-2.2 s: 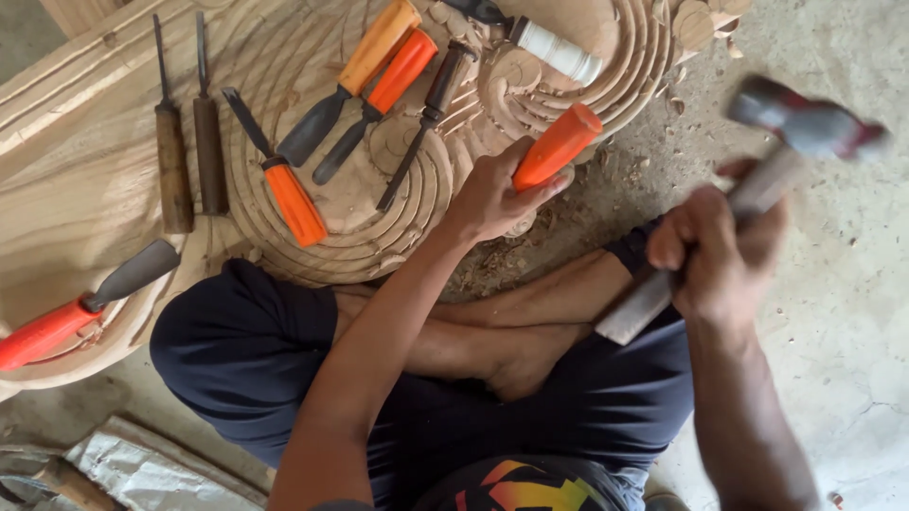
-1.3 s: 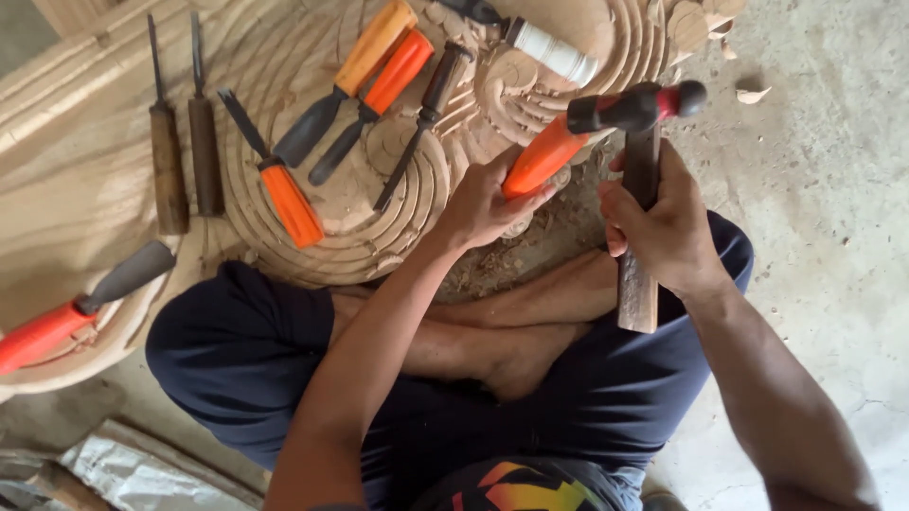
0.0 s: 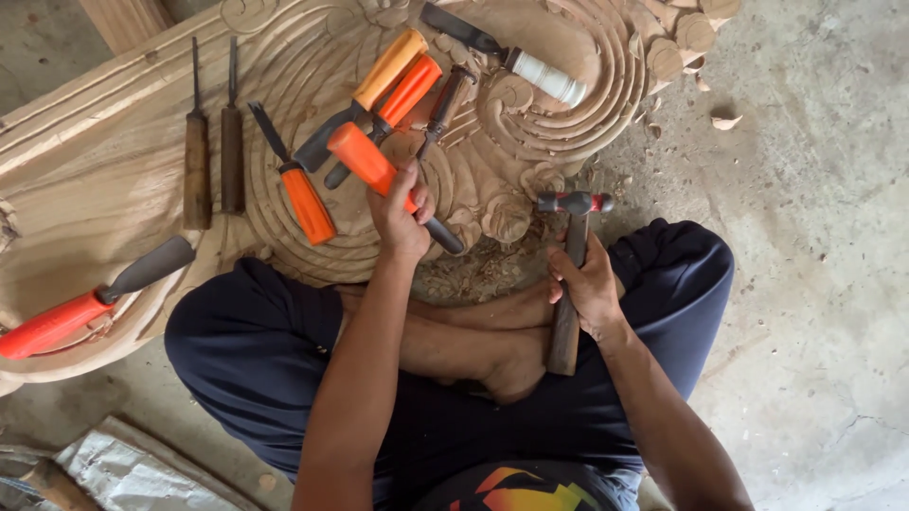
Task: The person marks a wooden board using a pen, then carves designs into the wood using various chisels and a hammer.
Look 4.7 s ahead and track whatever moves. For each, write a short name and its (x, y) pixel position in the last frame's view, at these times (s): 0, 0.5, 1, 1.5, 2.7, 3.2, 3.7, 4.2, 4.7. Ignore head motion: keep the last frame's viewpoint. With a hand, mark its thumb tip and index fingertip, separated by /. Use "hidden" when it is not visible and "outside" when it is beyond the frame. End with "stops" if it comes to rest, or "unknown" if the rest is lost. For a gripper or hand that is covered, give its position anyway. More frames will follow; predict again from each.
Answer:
ball-peen hammer with wooden handle: (572, 267) (591, 187) (476, 135) (477, 135) (545, 161) (553, 266) (540, 208) (304, 166) (250, 235)
large orange-handled gouge chisel: (399, 190) (422, 189) (430, 192) (431, 194) (451, 198) (356, 245) (353, 244) (345, 253) (341, 260)
left hand: (404, 167)/(402, 169) (447, 173)/(438, 183) (457, 176)/(449, 194) (457, 183)/(448, 196) (487, 202)/(477, 208) (351, 215)/(348, 216) (347, 216)/(345, 225) (353, 229)/(349, 225) (364, 248)/(364, 231)
right hand: (551, 252)/(559, 239) (552, 194)/(565, 173) (448, 147)/(457, 96) (454, 155)/(471, 127) (513, 177)/(528, 158) (530, 247)/(536, 231) (493, 220)/(492, 200) (286, 206)/(269, 197) (278, 235)/(237, 218)

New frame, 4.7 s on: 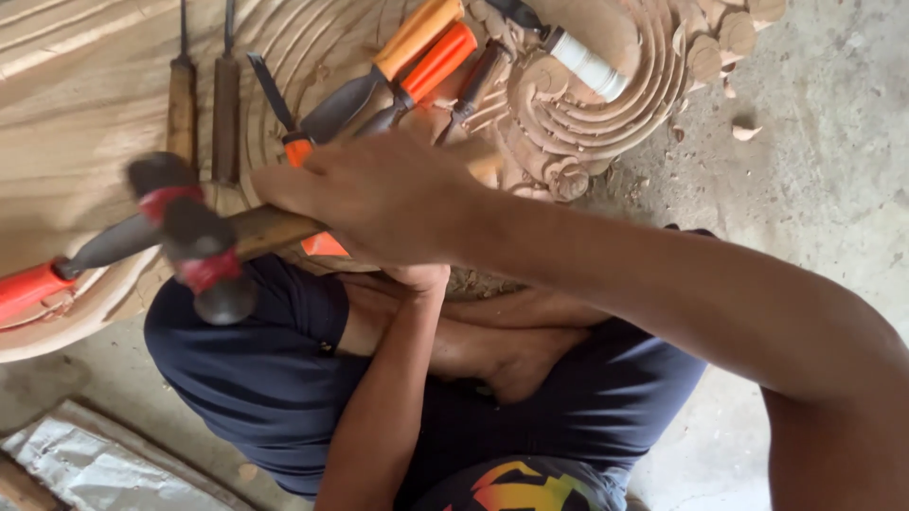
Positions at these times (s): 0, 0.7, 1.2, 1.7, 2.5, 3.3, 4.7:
ball-peen hammer with wooden handle: (305, 216) (426, 206) (475, 213) (630, 265) (598, 420) (583, 420) (645, 289)
large orange-handled gouge chisel: (362, 244) (391, 257) (367, 251) (449, 219) (493, 339) (502, 334) (415, 245)
left hand: (388, 233)/(388, 215) (426, 232)/(410, 215) (391, 218)/(386, 211) (465, 218)/(445, 187) (500, 370)/(498, 369) (508, 372)/(520, 363) (472, 222)/(452, 236)
right hand: (334, 219)/(294, 196) (405, 249)/(369, 213) (460, 213)/(454, 210) (602, 261)/(606, 233) (571, 472)/(577, 423) (577, 490)/(572, 435) (586, 308)/(597, 286)

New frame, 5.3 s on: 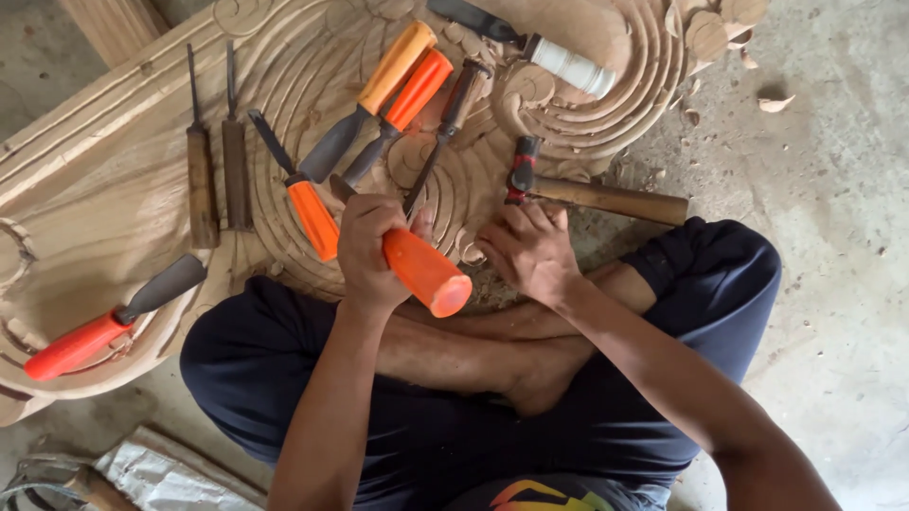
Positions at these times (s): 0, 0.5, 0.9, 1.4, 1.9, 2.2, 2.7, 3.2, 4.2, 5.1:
ball-peen hammer with wooden handle: (585, 194) (593, 198) (724, 213) (682, 367) (682, 365) (686, 353) (694, 353) (689, 358) (695, 353) (664, 222)
large orange-handled gouge chisel: (395, 246) (457, 253) (553, 320) (549, 313) (554, 315) (553, 315) (549, 315) (546, 315) (551, 315) (394, 203)
left hand: (430, 212)/(398, 219) (470, 256)/(466, 238) (575, 355)/(564, 321) (566, 350)/(564, 323) (575, 356)/(565, 323) (573, 355)/(566, 319) (568, 355)/(560, 319) (562, 354)/(554, 318) (563, 350)/(561, 316) (441, 218)/(421, 189)
right hand: (484, 246)/(485, 235) (559, 209)/(565, 169) (708, 211)/(708, 183) (653, 425)/(654, 374) (692, 437)/(677, 392) (685, 413)/(660, 370) (693, 411)/(673, 370) (694, 426)/(661, 377) (700, 434)/(670, 383) (602, 223)/(625, 208)

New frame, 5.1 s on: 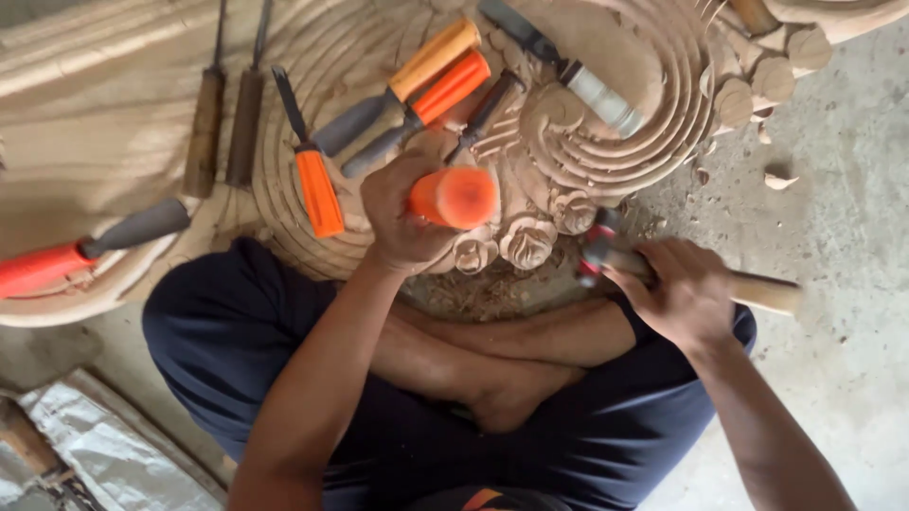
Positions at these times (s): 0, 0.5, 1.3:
ball-peen hammer with wooden handle: (675, 275) (594, 260) (594, 260)
large orange-handled gouge chisel: (426, 196) (471, 229) outside
left hand: (470, 222)/(455, 188) (509, 253)/(479, 206) outside
right hand: (614, 263)/(638, 253) (483, 275)/(480, 260) (684, 316)/(684, 314)

